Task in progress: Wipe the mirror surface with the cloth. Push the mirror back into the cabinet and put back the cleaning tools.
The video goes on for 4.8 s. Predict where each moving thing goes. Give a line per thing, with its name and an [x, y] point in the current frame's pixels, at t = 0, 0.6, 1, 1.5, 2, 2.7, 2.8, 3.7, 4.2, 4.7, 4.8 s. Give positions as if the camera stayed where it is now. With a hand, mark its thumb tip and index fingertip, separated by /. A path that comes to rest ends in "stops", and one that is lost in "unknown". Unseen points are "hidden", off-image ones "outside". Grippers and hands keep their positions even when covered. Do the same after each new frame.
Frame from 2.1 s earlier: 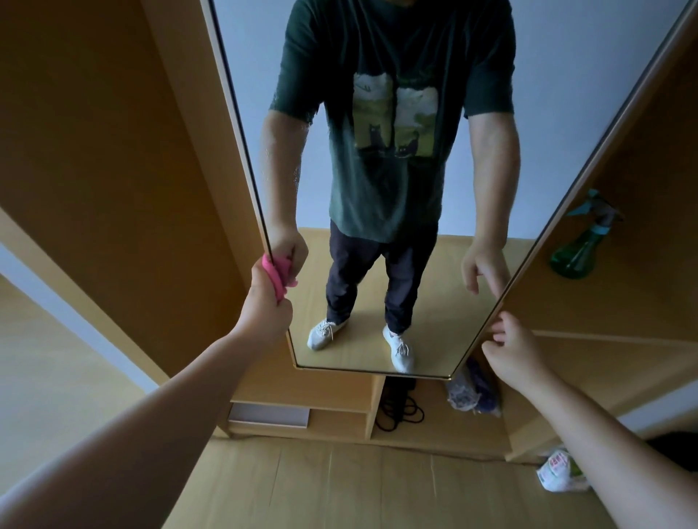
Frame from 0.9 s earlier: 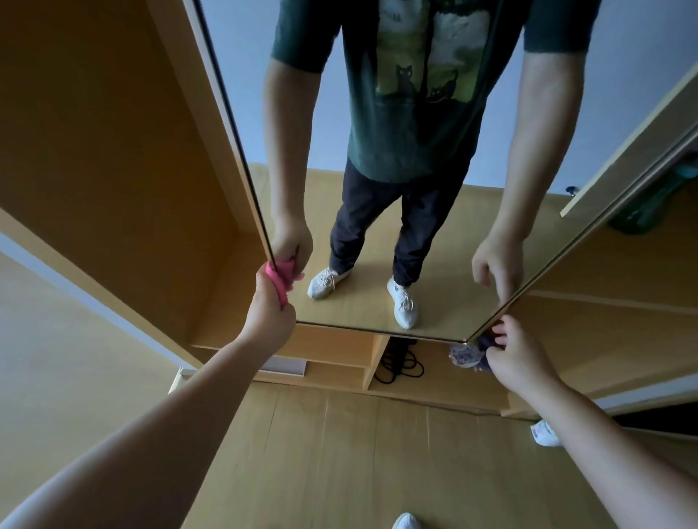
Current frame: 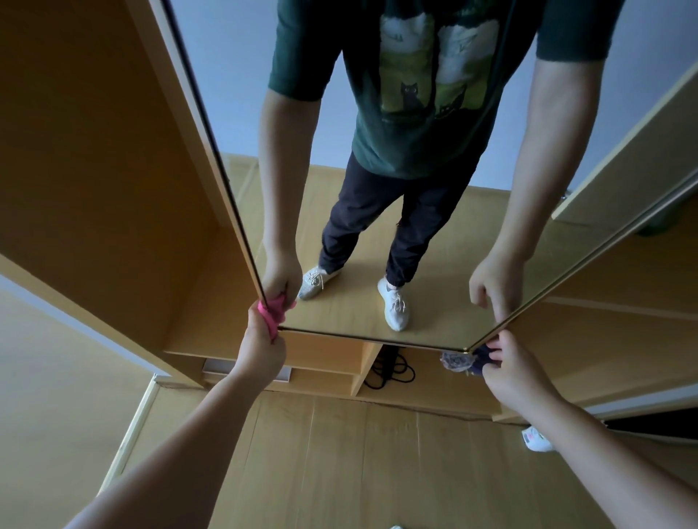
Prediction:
pink cloth: [272, 315] [228, 303] [164, 202] outside hidden hidden hidden hidden hidden hidden hidden
tall framed mirror: [409, 125] [409, 125] [409, 125] [409, 125] outside outside outside hidden hidden outside outside
left hand: [269, 339]/[270, 309] [224, 331]/[221, 299] [157, 240]/[150, 192] outside unknown
right hand: [483, 364]/[484, 338] [493, 367]/[498, 333] [552, 342]/[542, 311] outside unknown

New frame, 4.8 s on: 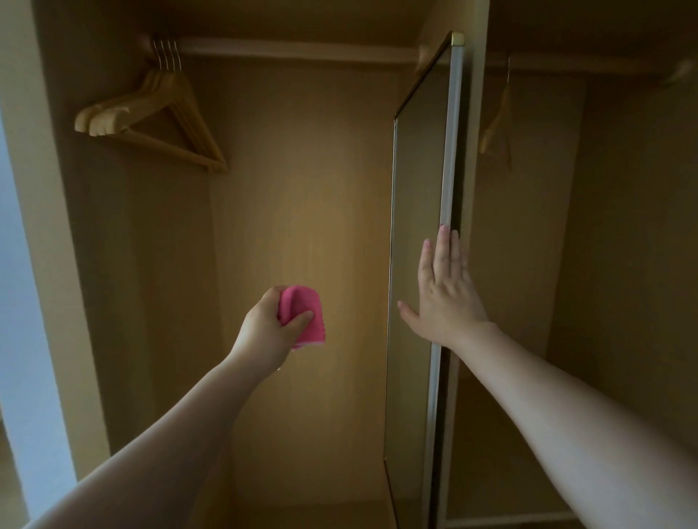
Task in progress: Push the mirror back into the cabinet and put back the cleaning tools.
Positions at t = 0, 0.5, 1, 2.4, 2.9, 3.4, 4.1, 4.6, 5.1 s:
pink cloth: [303, 316] [312, 328] [422, 381] [527, 394] [525, 396] [538, 394] [528, 469] outside outside
tall framed mirror: [419, 289] [417, 288] [430, 361] stops
green spray bottle: [560, 428] [560, 428] [560, 428] [560, 428] [555, 420] [556, 410] [560, 450] outside outside
left hand: [307, 311]/[299, 298] [316, 323]/[309, 310] [434, 383]/[419, 359] [529, 390]/[514, 376] [524, 393]/[516, 385] [535, 390]/[527, 377] [521, 467]/[525, 447] outside outside
right hand: [396, 298]/[434, 236] [400, 298]/[423, 237] [517, 358]/[515, 314] [591, 395]/[587, 372] [561, 392]/[560, 394] [563, 384]/[560, 387] [565, 411]/[554, 405] outside/[482, 527] outside/[375, 521]

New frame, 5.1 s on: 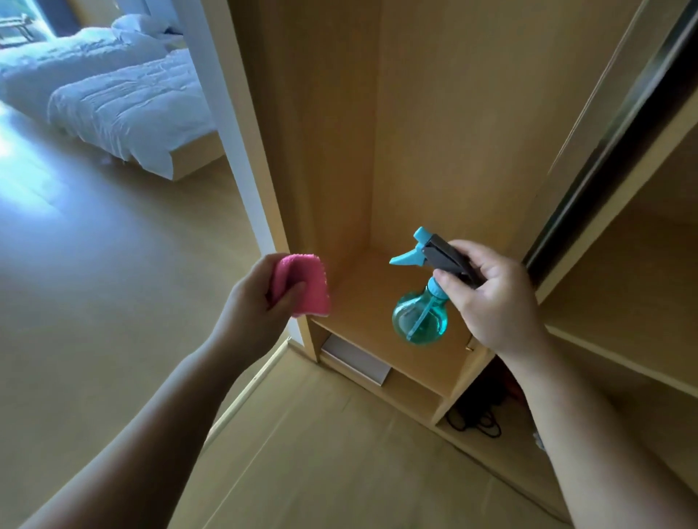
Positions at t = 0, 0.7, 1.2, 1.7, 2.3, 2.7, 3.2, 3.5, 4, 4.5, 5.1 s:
pink cloth: [300, 285] [313, 266] [323, 346] [352, 378] [359, 375] [357, 376] [353, 374] [353, 373] [349, 375] [350, 375] [360, 356]
green spray bottle: [425, 292] [372, 309] [359, 378] [386, 400] [402, 387] [399, 386] [414, 379] stops
left hand: [301, 287]/[306, 266] [312, 268]/[318, 253] [322, 348]/[326, 338] [350, 379]/[356, 371] [357, 374]/[362, 365] [355, 376]/[361, 367] [351, 374]/[357, 367] [350, 373]/[356, 364] [344, 379]/[348, 364] [336, 372]/[344, 362] [344, 345]/[349, 343]
right hand: [440, 269]/[434, 252] [380, 300]/[378, 289] [365, 374]/[365, 370] [390, 393]/[391, 388] [405, 381]/[408, 373] [397, 395]/[401, 383] [400, 399]/[408, 383] [369, 389]/[371, 377] [354, 370]/[353, 369] [360, 366]/[360, 364] [370, 363]/[374, 348]

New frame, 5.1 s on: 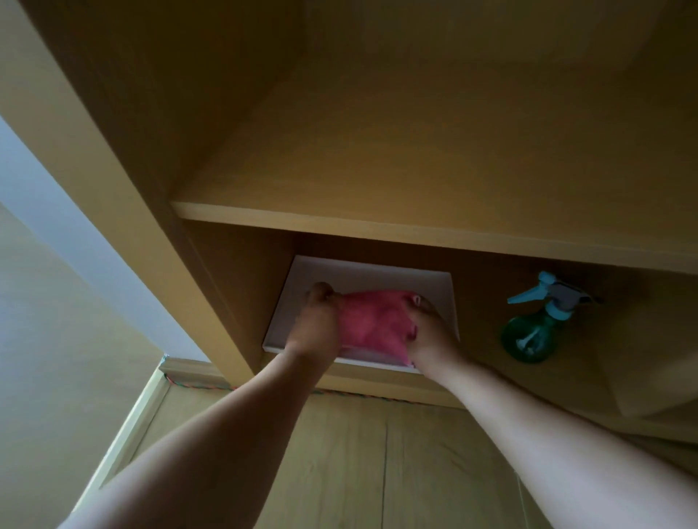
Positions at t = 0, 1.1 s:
left hand: [325, 311]/[336, 302] [338, 356]/[346, 326]
right hand: [408, 331]/[400, 292] [423, 352]/[408, 327]

